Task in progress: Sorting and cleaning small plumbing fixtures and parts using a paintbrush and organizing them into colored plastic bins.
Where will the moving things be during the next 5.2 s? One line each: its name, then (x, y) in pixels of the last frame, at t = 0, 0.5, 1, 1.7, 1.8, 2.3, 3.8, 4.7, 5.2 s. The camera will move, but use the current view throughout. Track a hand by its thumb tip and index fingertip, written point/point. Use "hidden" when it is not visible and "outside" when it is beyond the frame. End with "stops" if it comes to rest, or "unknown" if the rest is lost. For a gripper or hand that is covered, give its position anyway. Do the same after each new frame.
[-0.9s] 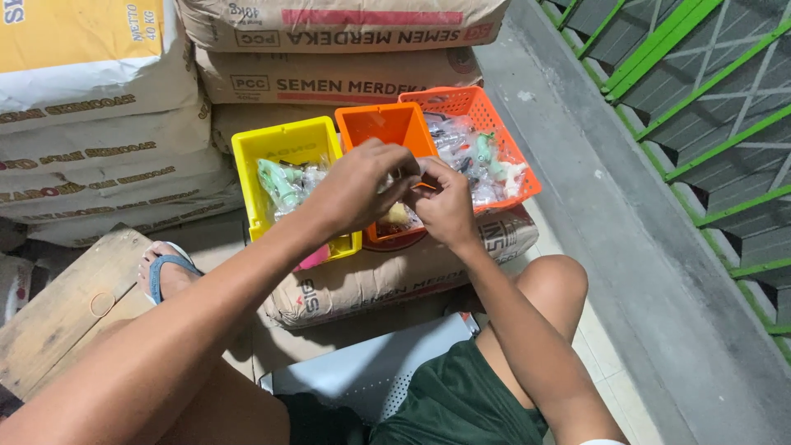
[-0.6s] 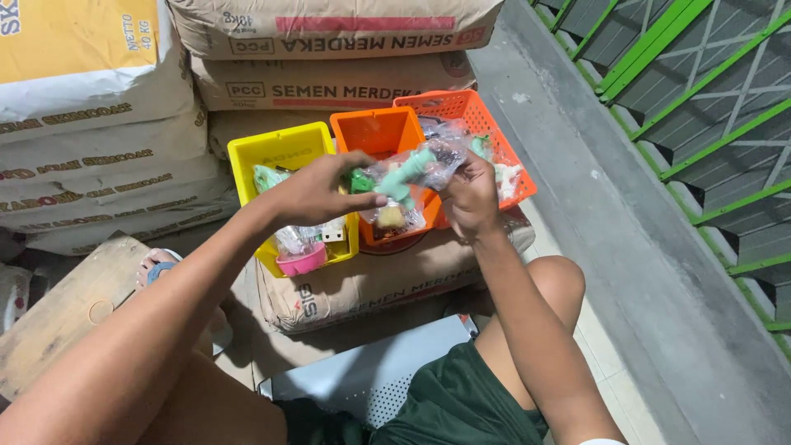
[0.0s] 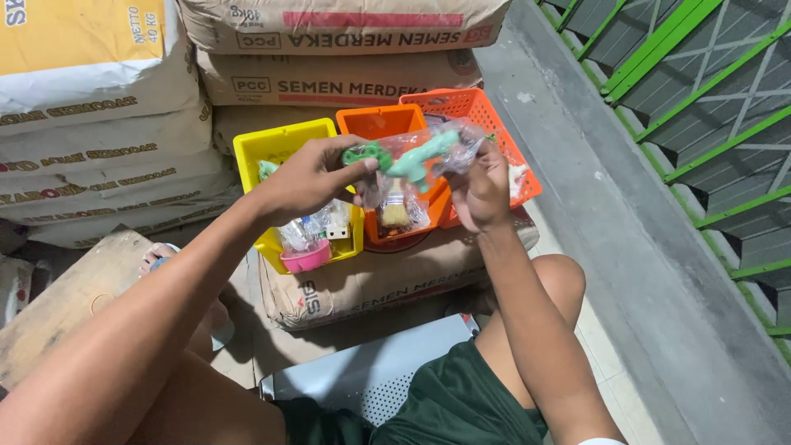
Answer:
mint green plastic faucet: (418, 158) (485, 131) (431, 217) (423, 218) (448, 198) (515, 176) (409, 186) (416, 159) (417, 161)
clear plastic bag with green knob: (423, 153) (390, 137) (369, 70) (404, 103) (401, 97) (423, 185) (404, 213) stops
paintbrush with red-tipped cream handle: (394, 195) (394, 195) (394, 195) (387, 180) (401, 174) (486, 122) (350, 118) (345, 126) (371, 125)
left hand: (375, 164)/(384, 162) (346, 143)/(354, 141) (329, 128)/(338, 112) (378, 148)/(371, 143) (378, 150)/(367, 143) (416, 202)/(405, 165) (367, 151)/(369, 144) (377, 157)/(382, 132) (390, 151)/(392, 131)
right hand: (457, 150)/(457, 138) (533, 123)/(518, 105) (413, 207)/(404, 179) (401, 202)/(397, 193) (418, 174)/(417, 167) (527, 138)/(514, 133) (426, 171)/(421, 154) (430, 156)/(426, 150) (419, 172)/(420, 159)

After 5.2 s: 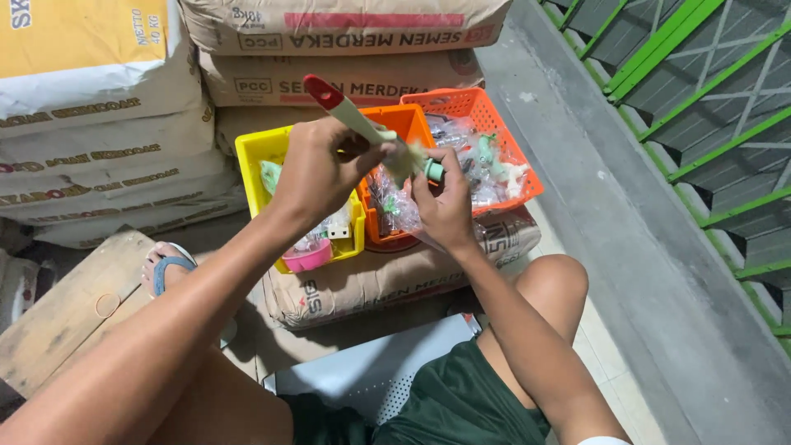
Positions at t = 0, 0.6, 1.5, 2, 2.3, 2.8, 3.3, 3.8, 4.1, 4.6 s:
mint green plastic faucet: (415, 161) (418, 167) (405, 147) (421, 140) (437, 133) (405, 151) (434, 147) (415, 160) (417, 158) (440, 155)
paintbrush with red-tipped cream handle: (360, 124) (354, 123) (337, 123) (330, 112) (336, 123) (320, 105) (327, 112) (317, 98) (315, 100) (327, 116)
left hand: (388, 151)/(390, 131) (383, 154)/(380, 137) (372, 146)/(368, 126) (373, 127)/(368, 118) (382, 137)/(376, 128) (372, 112)/(365, 110) (369, 130)/(362, 127) (366, 111)/(361, 106) (363, 116)/(361, 104) (372, 141)/(365, 141)
right hand: (417, 172)/(419, 159) (417, 178)/(425, 160) (422, 164)/(396, 174) (426, 165)/(415, 164) (434, 160)/(420, 165) (411, 177)/(397, 184) (417, 181)/(415, 168) (403, 184)/(398, 176) (408, 181)/(402, 170) (412, 182)/(415, 159)

